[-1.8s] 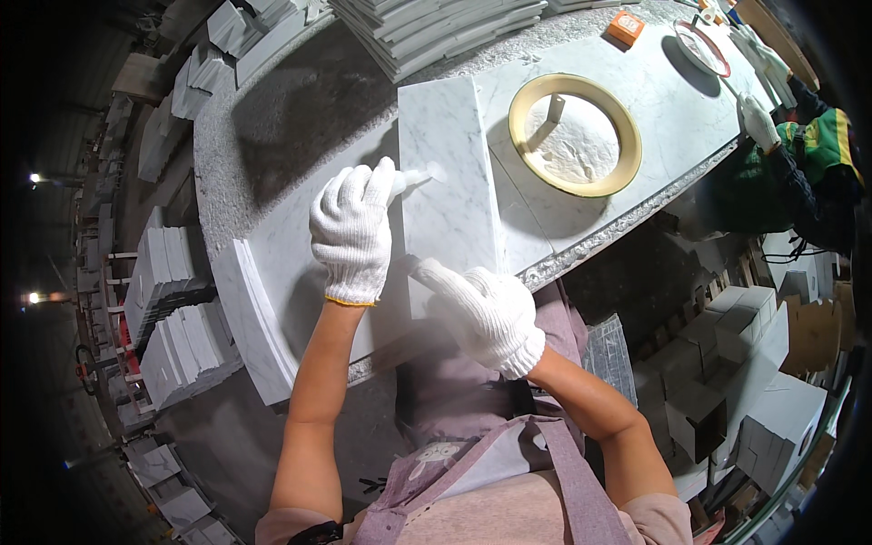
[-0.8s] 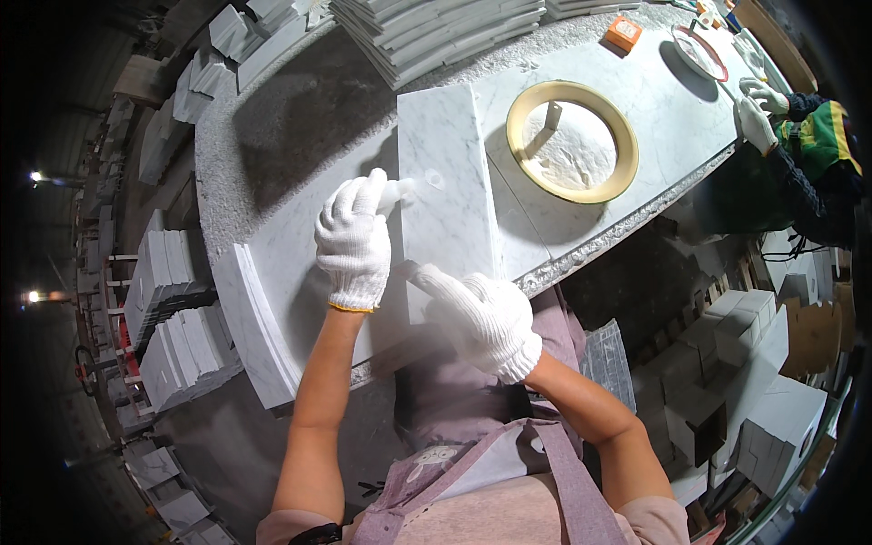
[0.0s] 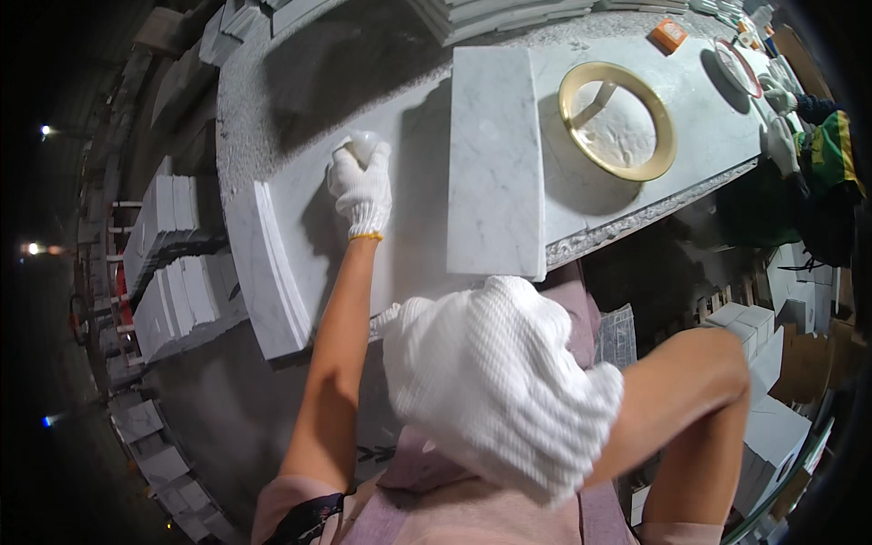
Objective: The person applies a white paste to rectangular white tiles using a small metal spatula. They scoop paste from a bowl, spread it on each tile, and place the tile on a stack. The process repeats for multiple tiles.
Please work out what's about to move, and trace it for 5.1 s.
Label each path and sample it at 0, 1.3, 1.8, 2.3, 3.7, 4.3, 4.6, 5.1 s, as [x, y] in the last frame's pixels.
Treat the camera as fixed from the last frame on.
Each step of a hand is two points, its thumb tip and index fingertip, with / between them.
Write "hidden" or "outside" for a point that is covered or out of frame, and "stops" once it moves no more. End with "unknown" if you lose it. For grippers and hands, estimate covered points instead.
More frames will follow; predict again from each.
flat metal spatula blade: hidden [615, 250] [607, 239] [600, 223] [542, 112] [489, 115] [481, 113] [479, 114]
left hand: [384, 149]/[350, 144] [472, 185]/[434, 142] [501, 133]/[468, 80] [492, 162]/[483, 118] [495, 165]/[480, 109] [508, 231]/[502, 199] [502, 238]/[502, 219] [501, 240]/[502, 219]
right hand: [444, 372]/[456, 368] [618, 286]/[635, 238] [607, 257]/[599, 248] [601, 245]/[596, 233] [564, 148]/[558, 122] [525, 130]/[510, 109] [524, 132]/[500, 110] [521, 134]/[493, 110]

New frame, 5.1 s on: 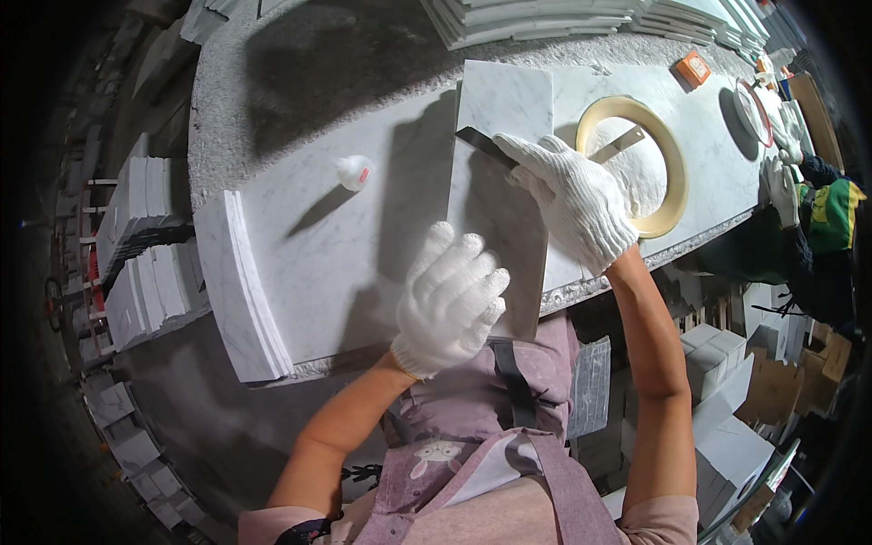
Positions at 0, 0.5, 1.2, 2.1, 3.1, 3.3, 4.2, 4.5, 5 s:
flat metal spatula blade: [485, 146] [482, 152] [490, 187] [630, 273] [490, 246] [502, 258] [509, 259] [498, 262] [501, 267]
flat metal spatula blade: [628, 139] [628, 139] [628, 139] [628, 139] [628, 139] [632, 130] [494, 270] [473, 281] [477, 292]
left hand: [496, 298]/[500, 276] [497, 299]/[500, 277] [500, 296]/[503, 274] [547, 418]/[558, 356] [482, 286]/[479, 284] [483, 289]/[475, 284] [474, 298]/[464, 291] [472, 300]/[464, 292] [475, 306]/[461, 291]
right hand: [531, 175]/[502, 143] [534, 182]/[501, 149] [538, 197]/[511, 164] [630, 305]/[630, 270] [644, 185]/[660, 163] [632, 129]/[637, 111] [523, 307]/[519, 279] [506, 320]/[498, 290] [522, 323]/[506, 298]

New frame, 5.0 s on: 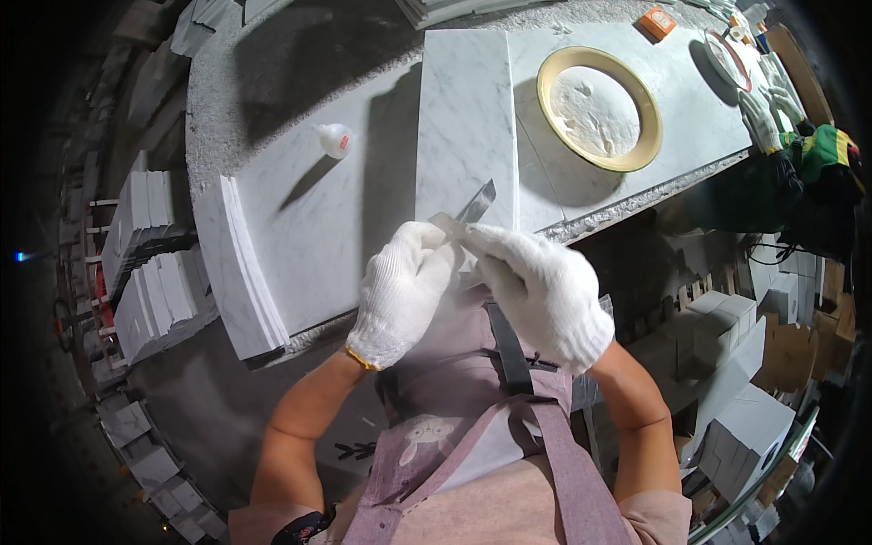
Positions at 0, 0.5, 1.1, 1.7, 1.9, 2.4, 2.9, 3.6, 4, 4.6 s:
flat metal spatula blade: [476, 207] [475, 207] [471, 211] [480, 214] [475, 220] [472, 221] [470, 222] [479, 230] [484, 219] [531, 145]
flat metal spatula blade: [451, 228] [448, 225] [472, 205] [469, 219] [504, 191] [493, 196] [495, 199] [491, 214] [470, 236] [504, 178]
left hand: [452, 245]/[440, 236] [453, 244]/[444, 241] [456, 246]/[447, 242] [457, 251]/[445, 241] [458, 252]/[446, 244] [457, 247]/[445, 242] [457, 250]/[446, 241] [452, 268]/[458, 238] [447, 262]/[456, 234] [418, 202]/[423, 180]
right hand: [498, 254]/[478, 228] [489, 251]/[476, 218] [503, 243]/[495, 215] [508, 256]/[496, 234] [518, 234]/[505, 206] [507, 246]/[499, 214] [517, 236]/[512, 206] [513, 264]/[493, 225] [507, 259]/[492, 217] [520, 207]/[535, 170]

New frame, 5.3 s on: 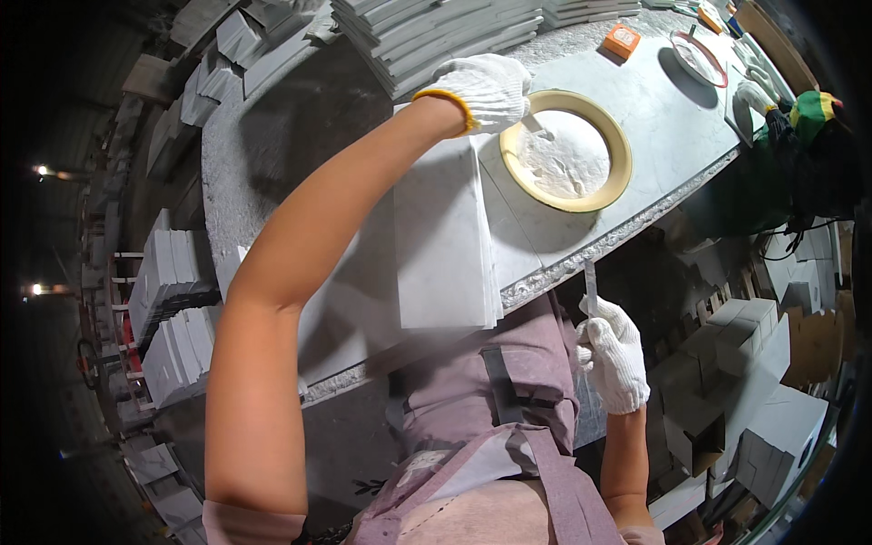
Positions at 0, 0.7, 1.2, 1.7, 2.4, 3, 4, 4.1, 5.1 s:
flat metal spatula blade: [590, 286] [585, 186] [560, 179] [552, 178] [545, 174] [465, 194] [566, 187] [562, 186] [480, 187]
left hand: [523, 107]/[505, 101] [449, 274]/[443, 233] [453, 294]/[452, 270] stops
right hand: [594, 315]/[582, 296] [605, 204]/[607, 188] [579, 189]/[580, 184] [572, 184]/[572, 183] [570, 184]/[567, 179] [492, 205]/[491, 195] [587, 202]/[590, 190] [584, 202]/[589, 191] [512, 191]/[511, 187]

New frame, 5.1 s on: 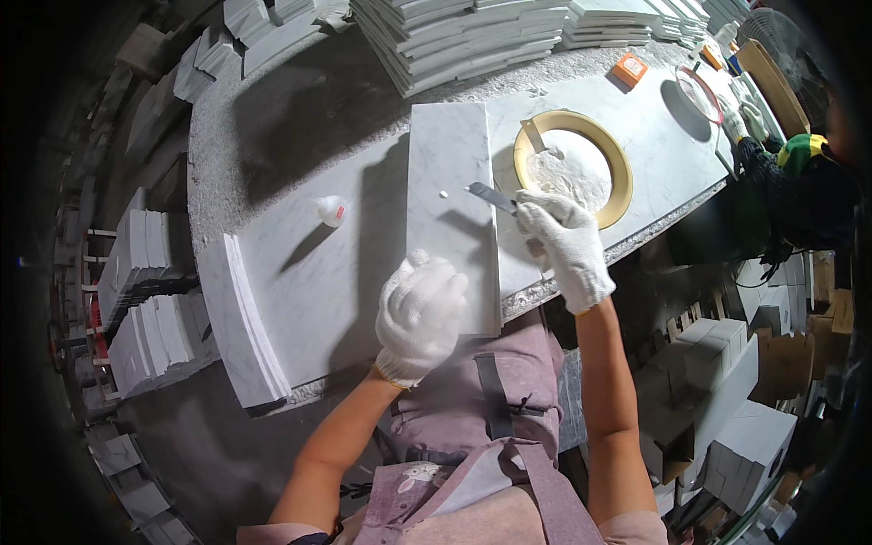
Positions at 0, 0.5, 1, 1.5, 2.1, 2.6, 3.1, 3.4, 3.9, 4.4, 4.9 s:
small translucent glue bottle: [331, 211] [331, 211] [331, 211] [331, 209] [348, 206] [347, 207] [349, 207] [346, 206] [343, 210] [391, 205] [404, 198]
flat metal spatula blade: [493, 198] [468, 198] [561, 243] [490, 210] [458, 201] [452, 204] [446, 195] [460, 209] [464, 223] [417, 257] [415, 258]
left hand: [456, 297]/[463, 280] [454, 296]/[464, 278] [381, 279]/[358, 265] [348, 211]/[314, 201] [363, 210]/[335, 203] [361, 210]/[334, 202] [364, 209]/[333, 203] [362, 210]/[333, 202] [361, 211]/[336, 199] [365, 225]/[376, 182] [370, 215]/[391, 174]
right hand: [526, 205]/[521, 200] [498, 214]/[497, 192] [546, 274]/[536, 263] [501, 236]/[497, 193] [482, 224]/[464, 197] [479, 233]/[463, 205] [469, 225]/[455, 195] [485, 233]/[470, 204] [488, 254]/[472, 218] [441, 299]/[429, 263] [442, 302]/[431, 262]

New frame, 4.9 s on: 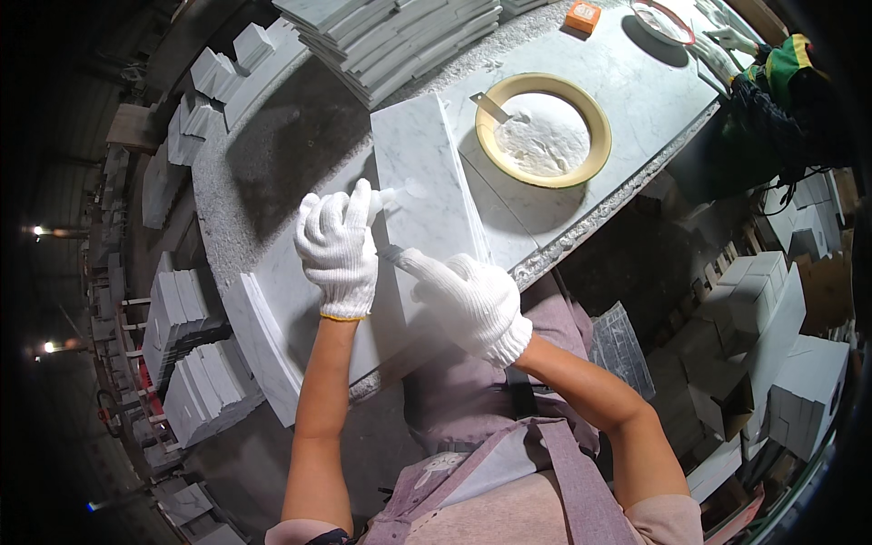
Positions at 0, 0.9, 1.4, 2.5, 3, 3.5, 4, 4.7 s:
small translucent glue bottle: [377, 202] [380, 200] [322, 217] stops
flat metal spatula blade: [391, 253] [394, 253] [530, 247] [564, 221] [499, 197] [500, 199] [502, 199] [590, 223]
left hand: [358, 225]/[363, 183] [358, 217]/[362, 183] [343, 220]/[319, 209] [394, 229]/[367, 209] [446, 204]/[407, 149] [421, 214]/[401, 171] [437, 212]/[416, 169] [464, 212]/[457, 153]
right hand: [429, 290]/[404, 254] [430, 289]/[403, 254] [539, 288]/[535, 241] [562, 251]/[562, 231] [506, 216]/[504, 196] [508, 222]/[505, 201] [509, 223]/[506, 200] [584, 249]/[578, 240]

